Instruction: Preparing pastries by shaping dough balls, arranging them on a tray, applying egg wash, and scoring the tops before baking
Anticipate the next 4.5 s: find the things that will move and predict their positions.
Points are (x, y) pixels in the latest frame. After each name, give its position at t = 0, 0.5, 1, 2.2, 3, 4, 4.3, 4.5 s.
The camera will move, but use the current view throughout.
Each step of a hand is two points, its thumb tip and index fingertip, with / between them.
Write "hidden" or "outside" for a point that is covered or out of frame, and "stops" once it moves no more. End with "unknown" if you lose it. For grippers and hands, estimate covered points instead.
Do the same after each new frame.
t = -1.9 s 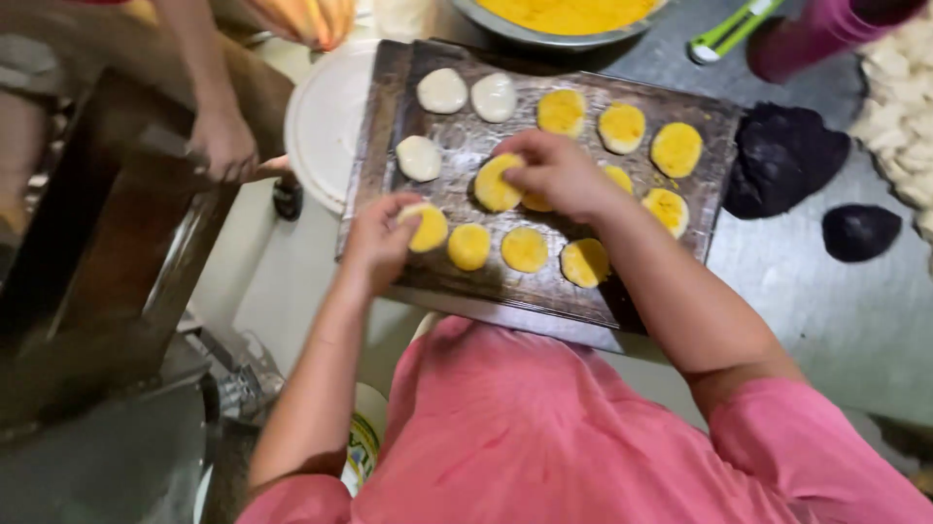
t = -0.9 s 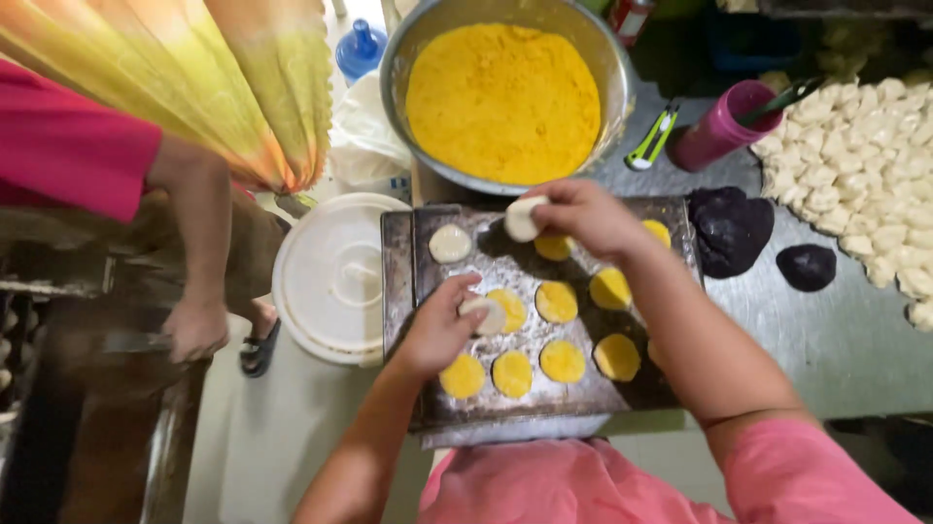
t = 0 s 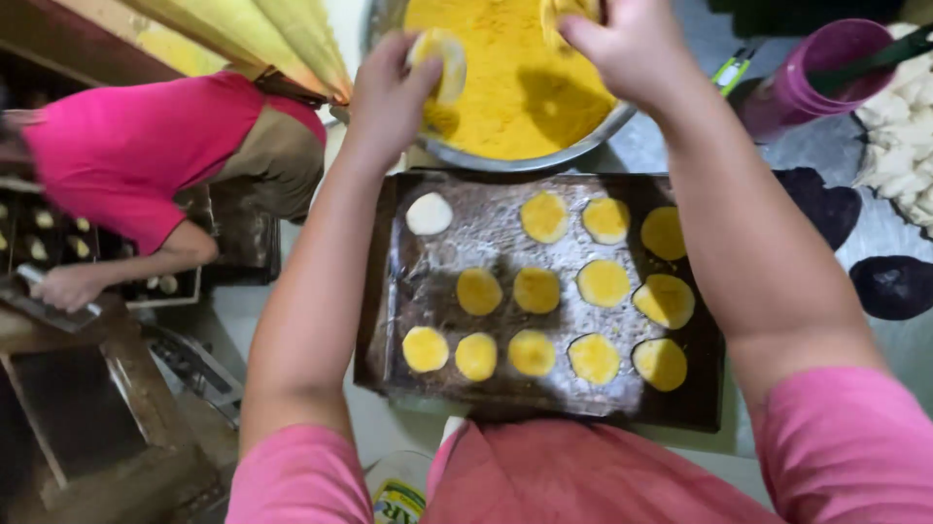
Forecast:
green utility knife: (732, 70) (732, 70) (732, 70) (671, 81) (749, 251) (721, 424) (687, 375) (661, 357)
round dough piece: (439, 64) (420, 281) (401, 278) stops
round dough piece: (522, 129) (472, 240) (468, 231) stops
round dough piece: (429, 214) (429, 214) (431, 218) (412, 133) (408, 203) (397, 207) stops
left hand: (437, 59)/(437, 41) (421, 290)/(417, 267) (439, 234)/(426, 218) (412, 123)/(405, 106) (406, 196)/(400, 177) (492, 420)/(460, 398) (504, 507)/(488, 485) (609, 470)/(595, 448)

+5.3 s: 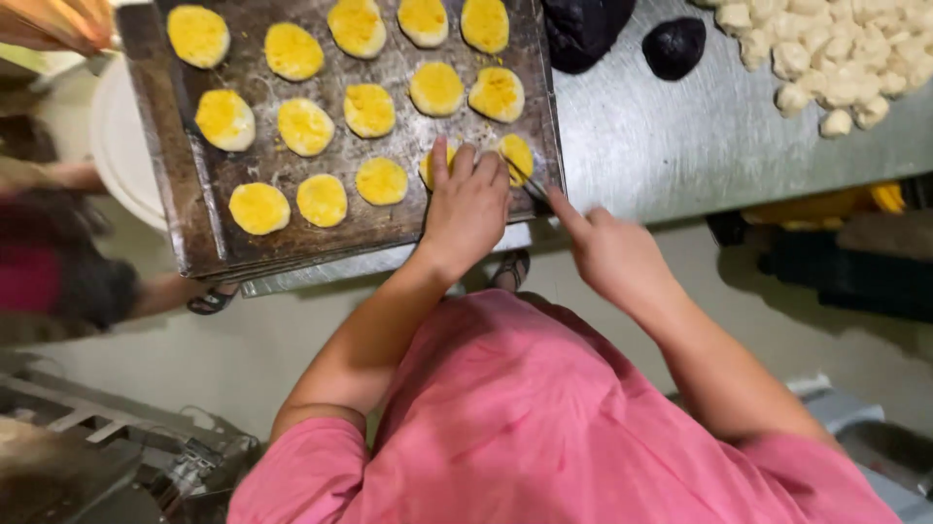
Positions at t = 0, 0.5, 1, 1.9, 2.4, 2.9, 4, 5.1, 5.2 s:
green utility knife: (539, 195) (569, 141) (530, 105) (492, 119) (467, 114) (506, 185) (387, 208) (353, 251) (359, 233)
left hand: (509, 200)/(502, 165) (529, 168)/(512, 124) (517, 144)/(497, 109) (444, 130)/(422, 91) (444, 135)/(430, 110) (472, 205)/(444, 173) (393, 244)/(367, 202) (334, 256)/(304, 221) (335, 259)/(306, 226)
right hand: (585, 235)/(552, 191) (620, 195)/(582, 150) (578, 155)/(542, 113) (533, 174)/(505, 126) (519, 159)/(481, 123) (562, 232)/(517, 183) (445, 263)/(405, 215) (407, 292)/(362, 239) (410, 297)/(376, 251)

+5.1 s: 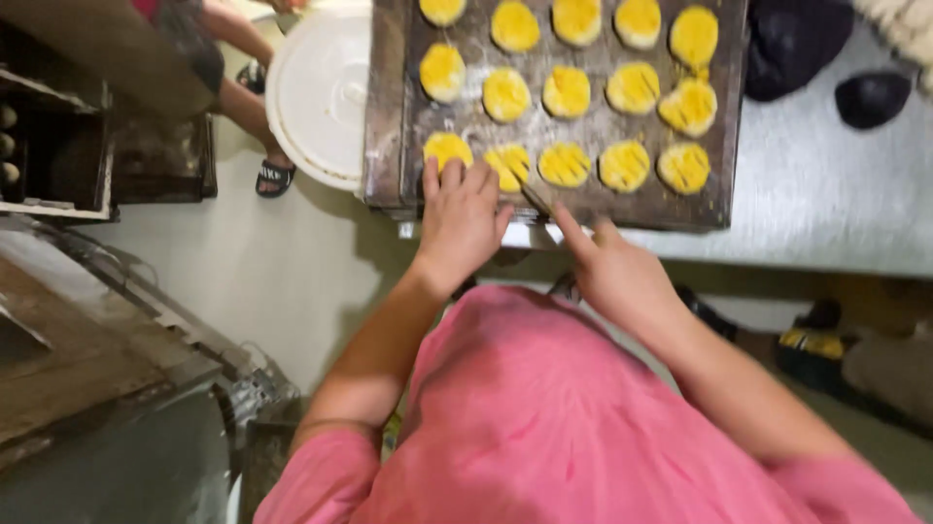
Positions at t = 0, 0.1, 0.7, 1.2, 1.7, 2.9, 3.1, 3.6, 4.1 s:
green utility knife: (542, 204) (552, 189) (490, 194) (465, 200) (448, 100) (532, 140) (531, 107) (571, 115) (601, 105)
left hand: (512, 208)/(497, 169) (512, 211)/(497, 174) (460, 195)/(440, 153) (458, 210)/(441, 172) (435, 117)/(427, 83) (495, 136)/(488, 112) (507, 134)/(501, 95) (540, 128)/(533, 101) (569, 126)/(564, 94)
right hand: (581, 255)/(555, 194) (583, 259)/(562, 209) (539, 243)/(508, 190) (511, 246)/(482, 195) (487, 144)/(459, 90) (566, 188)/(545, 138) (558, 157)/(539, 115) (607, 171)/(591, 122) (630, 160)/(611, 112)

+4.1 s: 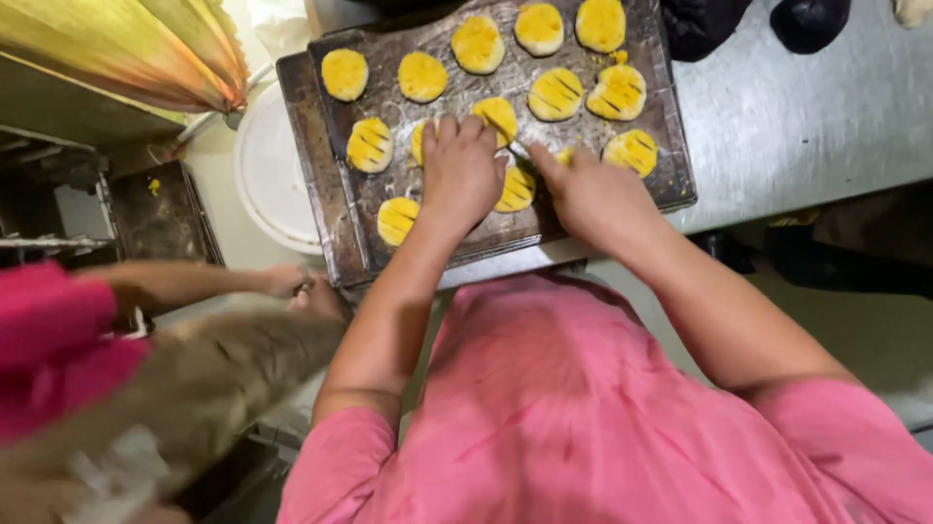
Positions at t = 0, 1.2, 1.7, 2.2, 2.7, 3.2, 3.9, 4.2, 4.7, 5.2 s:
green utility knife: (522, 153) (406, 131) (379, 88) (456, 126) (457, 93) (514, 100) (547, 69) (576, 86) (582, 56) (635, 64)
left hand: (505, 171)/(491, 143) (344, 121)/(340, 101) (362, 115)/(343, 82) (420, 131)/(408, 103) (433, 124)/(420, 85) (474, 100)/(462, 67) (519, 89)/(508, 48) (542, 81)/(531, 43) (567, 78)/(553, 42) (616, 77)/(602, 33)
right hand: (566, 196)/(535, 154) (435, 152)/(398, 111) (413, 131)/(381, 84) (499, 158)/(465, 116) (500, 123)/(471, 87) (566, 125)/(534, 84) (598, 104)/(568, 60) (633, 113)/(600, 70) (640, 98)/(613, 51) (697, 103)/(674, 40)

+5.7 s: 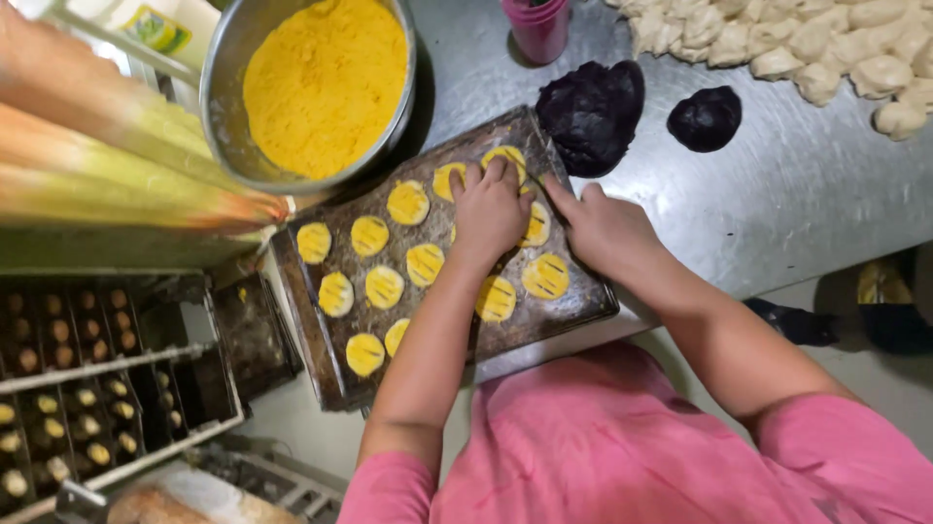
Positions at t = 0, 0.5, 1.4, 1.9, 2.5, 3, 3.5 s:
dark metal baking tray: (443, 255) (443, 255) (439, 272) (450, 281) (233, 303) (69, 341) (54, 329)
green utility knife: (536, 180) (597, 118) (656, 120) (656, 120) (656, 120) hidden hidden
left hand: (531, 199)/(510, 167) (384, 293)/(347, 272) (324, 342)/(339, 354) (275, 385)/(303, 378) (213, 471)/(248, 448) (148, 397)/(135, 372) (119, 376)/(102, 355)
right hand: (580, 226)/(553, 182) (634, 155)/(602, 106) (597, 208)/(615, 222) (659, 238)/(649, 229) (422, 319)/(405, 301) (164, 335)/(157, 322) (278, 321)/(276, 309)

